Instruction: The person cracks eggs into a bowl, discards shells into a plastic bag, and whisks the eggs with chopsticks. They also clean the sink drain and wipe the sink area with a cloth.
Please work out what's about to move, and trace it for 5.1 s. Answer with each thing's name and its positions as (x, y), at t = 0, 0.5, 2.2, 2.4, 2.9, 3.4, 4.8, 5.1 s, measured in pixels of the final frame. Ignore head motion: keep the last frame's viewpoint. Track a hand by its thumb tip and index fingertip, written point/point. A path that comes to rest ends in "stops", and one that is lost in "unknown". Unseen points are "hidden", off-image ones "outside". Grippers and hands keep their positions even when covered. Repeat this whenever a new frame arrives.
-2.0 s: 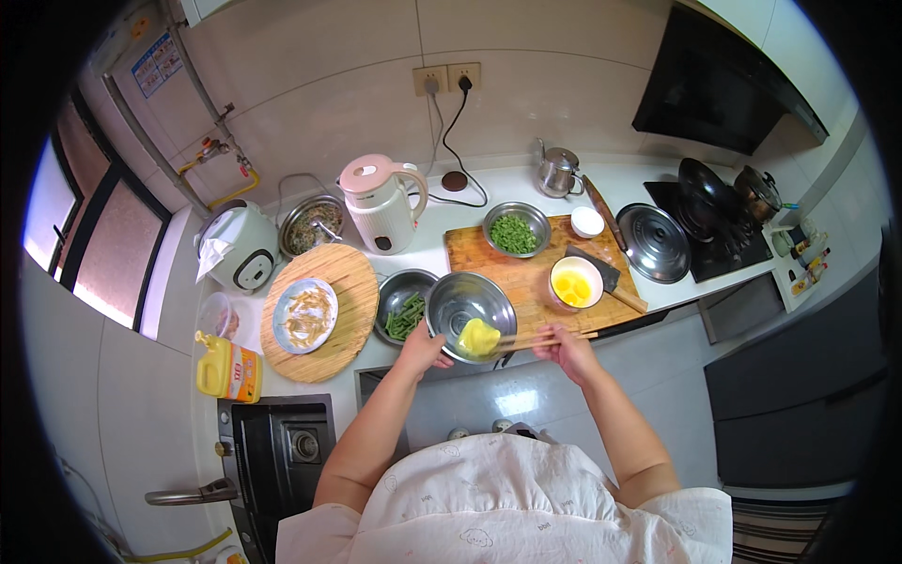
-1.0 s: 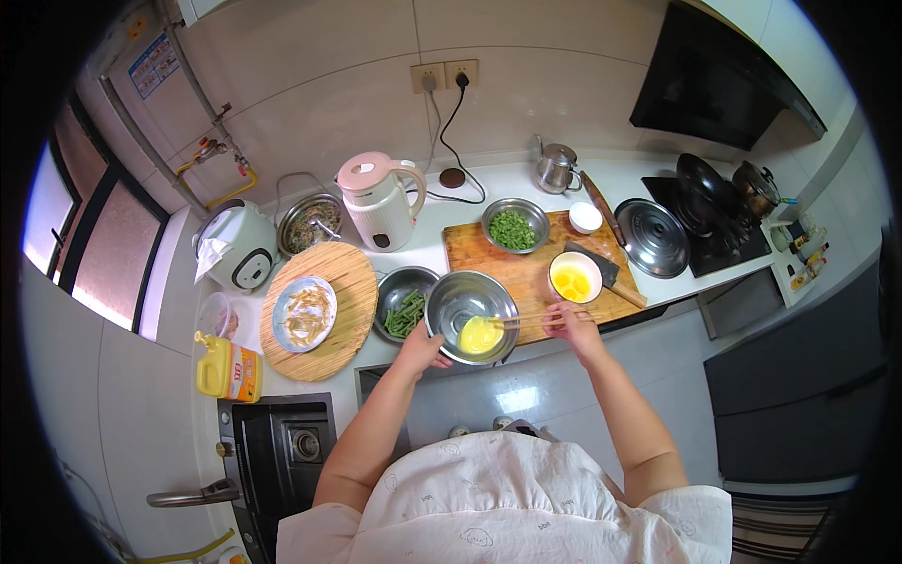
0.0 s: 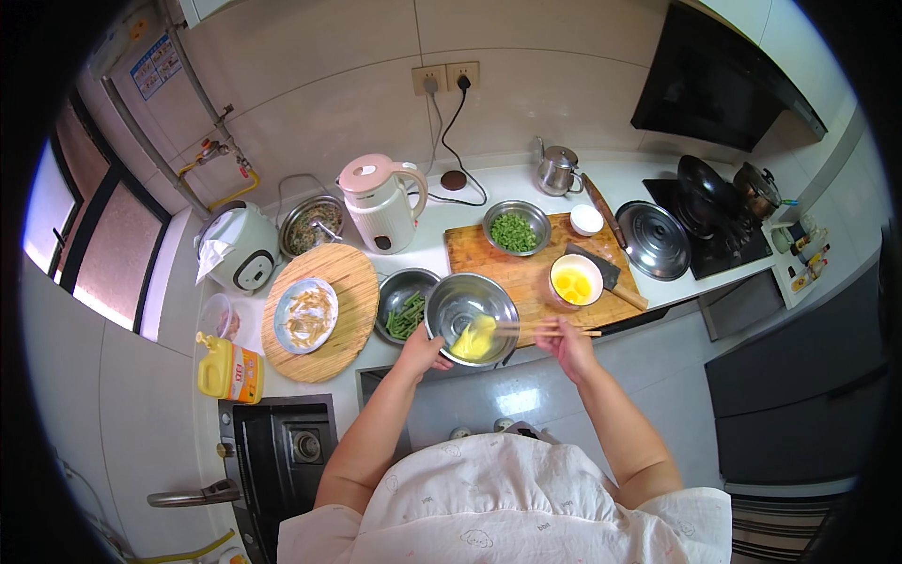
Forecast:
large steel mixing bowl: (471, 320) (471, 318) (483, 312) (488, 310) (488, 292) stops
pair of wooden chopsticks: (543, 329) (543, 331) (530, 325) (530, 335) (593, 292) (613, 280) (598, 268) (595, 271)
white ceramic bowl with egg yolks: (575, 281) (575, 281) (575, 281) (575, 281) (575, 281) (575, 281) (553, 286) (550, 289)
left hand: (443, 339)/(440, 321) (442, 341)/(439, 322) (461, 339)/(461, 325) (469, 339)/(469, 324) (474, 324)/(466, 313) (528, 327)/(515, 331) (539, 313)/(521, 297) (536, 317)/(516, 301)
right hand: (563, 317)/(544, 320) (559, 316)/(544, 322) (542, 319)/(536, 320) (545, 324)/(538, 325) (615, 286)/(601, 286) (618, 270)/(611, 276) (608, 255)/(598, 264) (600, 259)/(591, 269)

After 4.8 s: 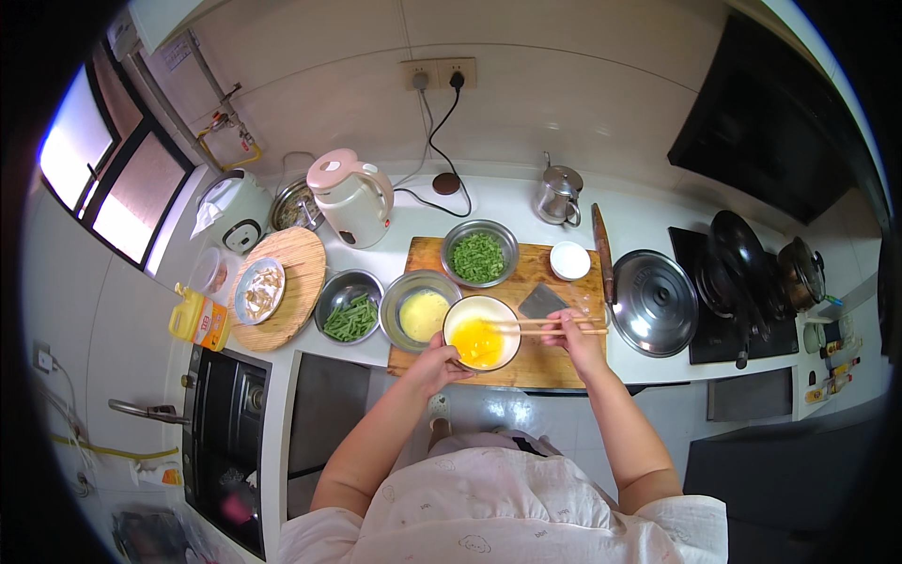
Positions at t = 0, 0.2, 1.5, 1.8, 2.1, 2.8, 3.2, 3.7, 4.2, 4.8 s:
pair of wooden chopsticks: (544, 327) (537, 330) (548, 340) (547, 347) (550, 330) (549, 348) (550, 345) (543, 347) (541, 352) (537, 355)
white ceramic bowl with egg yolks: (481, 333) (475, 335) (481, 345) (482, 346) (484, 345) (487, 348) (485, 355) (481, 356) stops
left hand: (459, 356)/(455, 331) (453, 359)/(447, 334) (461, 366)/(454, 340) (462, 365)/(456, 340) (464, 365)/(458, 339) (465, 369)/(461, 342) (464, 375)/(460, 347) (462, 377)/(458, 347) stops
right hand: (560, 315)/(546, 321) (547, 317)/(534, 326) (559, 325)/(547, 334) (562, 323)/(549, 332) (563, 319)/(551, 328) (565, 331)/(552, 338) (566, 330)/(552, 338) (557, 319)/(546, 330) (556, 331)/(543, 340) (554, 330)/(541, 340)

